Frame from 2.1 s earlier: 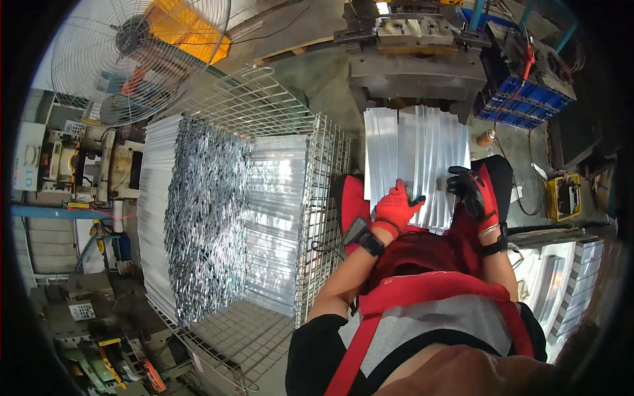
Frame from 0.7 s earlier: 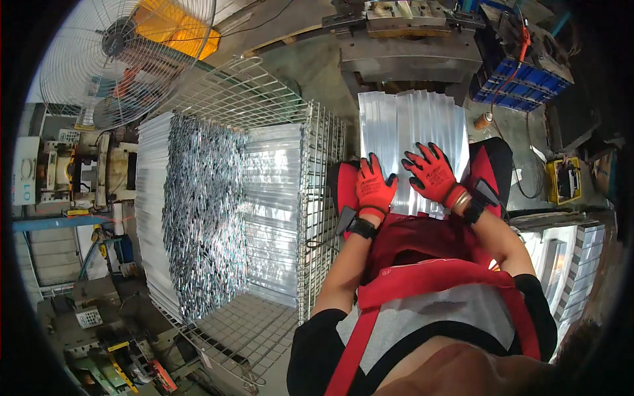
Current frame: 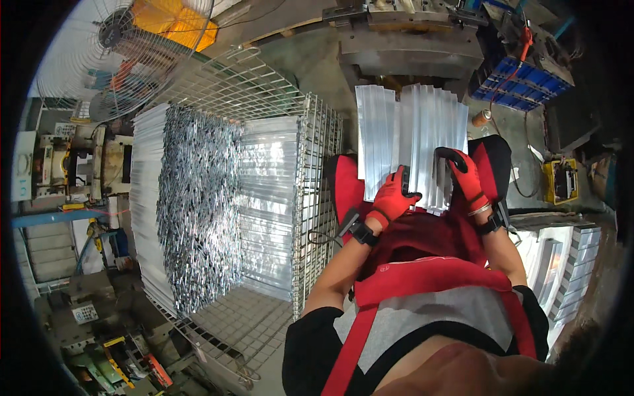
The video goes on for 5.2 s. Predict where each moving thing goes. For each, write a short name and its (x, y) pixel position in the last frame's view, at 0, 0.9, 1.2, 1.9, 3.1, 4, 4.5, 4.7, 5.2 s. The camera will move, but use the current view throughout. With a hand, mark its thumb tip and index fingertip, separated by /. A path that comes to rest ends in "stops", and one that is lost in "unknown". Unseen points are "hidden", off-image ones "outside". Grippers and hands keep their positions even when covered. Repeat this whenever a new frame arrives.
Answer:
flat silver metal strip: hidden (433, 133) (432, 102) (423, 61) (420, 62) (427, 66) (421, 60) stops
left hand: (419, 198)/(399, 167) (399, 172)/(418, 173) (416, 140)/(442, 144) (424, 91)/(440, 103) (418, 95)/(435, 106) (399, 124)/(410, 115) (419, 98)/(436, 110) (419, 98)/(432, 109) (421, 92)/(432, 101)
right hand: (450, 163)/(444, 151) (456, 144)/(419, 124) (440, 105)/(433, 98) (427, 53)/(418, 53) (421, 56)/(419, 57) (441, 72)/(446, 80) (434, 62)/(436, 68) (428, 58)/(429, 65) (426, 53)/(428, 62)

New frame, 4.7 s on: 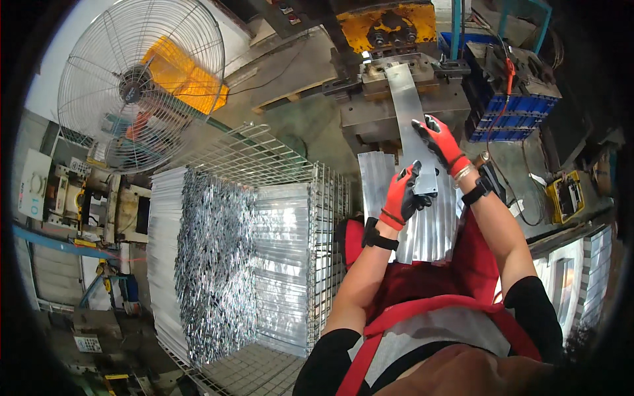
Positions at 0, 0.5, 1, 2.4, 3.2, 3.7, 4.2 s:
flat silver metal strip: hidden hidden hidden hidden hidden (425, 168) (418, 134)
left hand: (412, 163)/(425, 171) (414, 157)/(426, 163) (417, 160)/(423, 168) (410, 235)/(390, 219) (406, 238)/(397, 230) (411, 202)/(417, 199) (420, 173)/(438, 181)
right hand: (418, 122)/(420, 128) (417, 117)/(419, 125) (416, 117)/(418, 124) (451, 207)/(442, 202) (441, 208)/(432, 201) (428, 166)/(429, 165) (421, 129)/(430, 135)

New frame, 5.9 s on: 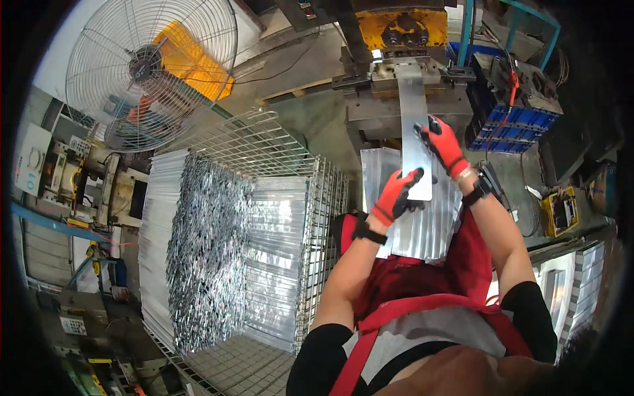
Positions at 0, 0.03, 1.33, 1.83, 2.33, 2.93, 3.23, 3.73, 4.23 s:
flat silver metal strip: (414, 131) (418, 133) (421, 124) (422, 128) (433, 153) hidden hidden hidden hidden
left hand: (422, 169)/(427, 178) (420, 175)/(424, 186) (422, 155)/(438, 165) (422, 155)/(437, 167) (427, 219)/(434, 196) (398, 238)/(374, 227) (411, 238)/(391, 218) (417, 235)/(403, 223) (418, 234)/(405, 221)
right hand: (427, 128)/(432, 115) (426, 134)/(436, 113) (427, 106)/(419, 107) (424, 108)/(420, 108) (446, 145)/(436, 137) (462, 195)/(450, 192) (464, 201)/(452, 198) (461, 206)/(449, 203) (454, 206)/(443, 203)

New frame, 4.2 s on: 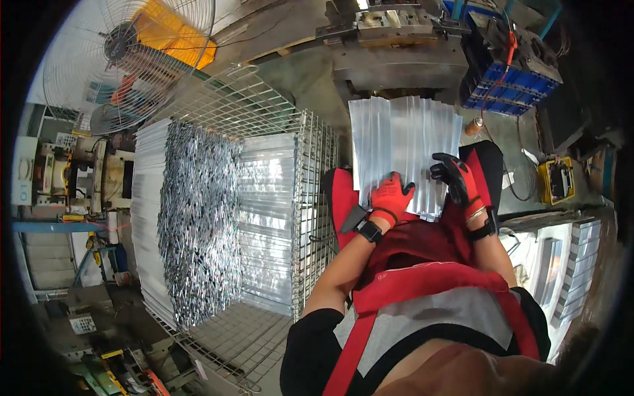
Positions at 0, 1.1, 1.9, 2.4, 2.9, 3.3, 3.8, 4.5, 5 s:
flat silver metal strip: hidden hidden (404, 159) (421, 102) (411, 80) (409, 73) (410, 72) (399, 87) (424, 105)
left hand: (411, 189)/(396, 176) (404, 206)/(392, 182) (393, 203)/(395, 193) (396, 136)/(429, 146) (413, 121)/(433, 128) (408, 99)/(427, 107) (416, 100)/(431, 111) (392, 134)/(399, 135) (368, 128)/(343, 102)
right hand: (448, 160)/(436, 157) (439, 163)/(429, 158) (437, 163)/(429, 156) (429, 93)/(429, 99) (417, 72)/(420, 80) (416, 61)/(412, 64) (416, 61)/(416, 67) (414, 82)/(420, 67) (439, 116)/(436, 100)

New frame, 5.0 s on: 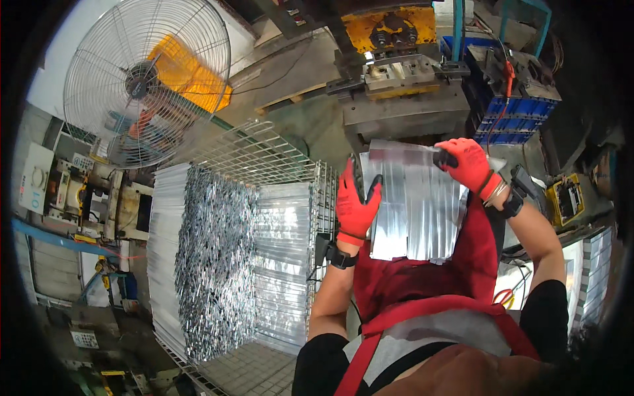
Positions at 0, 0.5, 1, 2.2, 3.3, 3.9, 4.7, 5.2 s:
flat silver metal strip: (428, 155) (422, 129) (415, 125) (439, 186) hidden hidden hidden hidden
flat silver metal strip: hidden hidden hidden hidden hidden (431, 188) (414, 124) (413, 124)
left hand: (376, 182)/(352, 159) (419, 171)/(434, 169) (421, 156)/(435, 165) (435, 225)/(438, 222) (433, 238)/(409, 212) (418, 224)/(417, 211) (414, 154)/(427, 162) (412, 153)/(424, 160)
right hand: (443, 164)/(439, 149) (420, 112)/(422, 118) (415, 106)/(410, 107) (452, 184)/(441, 174) (458, 197)/(451, 191) (439, 189)/(432, 187) (418, 112)/(409, 112) (417, 110)/(410, 111)

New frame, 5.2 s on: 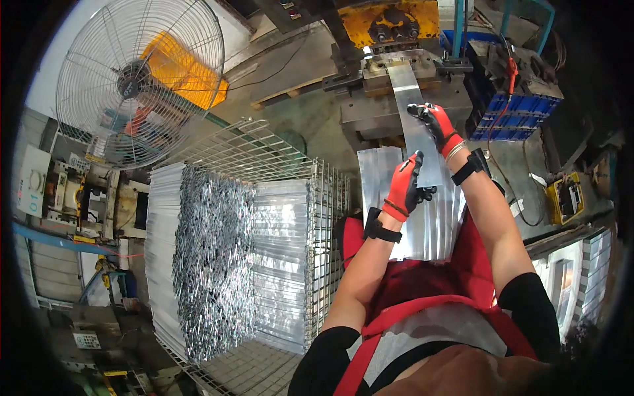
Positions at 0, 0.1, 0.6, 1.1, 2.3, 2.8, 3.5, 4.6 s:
flat silver metal strip: (413, 122) (412, 123) (414, 122) (415, 125) (424, 128) (415, 121) (414, 126) hidden
left hand: (412, 153)/(424, 160) (412, 154)/(424, 160) (414, 154)/(426, 159) (415, 157)/(425, 161) (404, 171)/(419, 167) (420, 153)/(436, 158) (419, 154)/(433, 158) (411, 241)/(384, 231)
right hand: (417, 107)/(409, 108) (416, 108)/(408, 108) (418, 107)/(410, 108) (416, 111)/(410, 110) (434, 121)/(436, 124) (427, 108)/(421, 110) (423, 112)/(420, 115) (457, 198)/(446, 194)

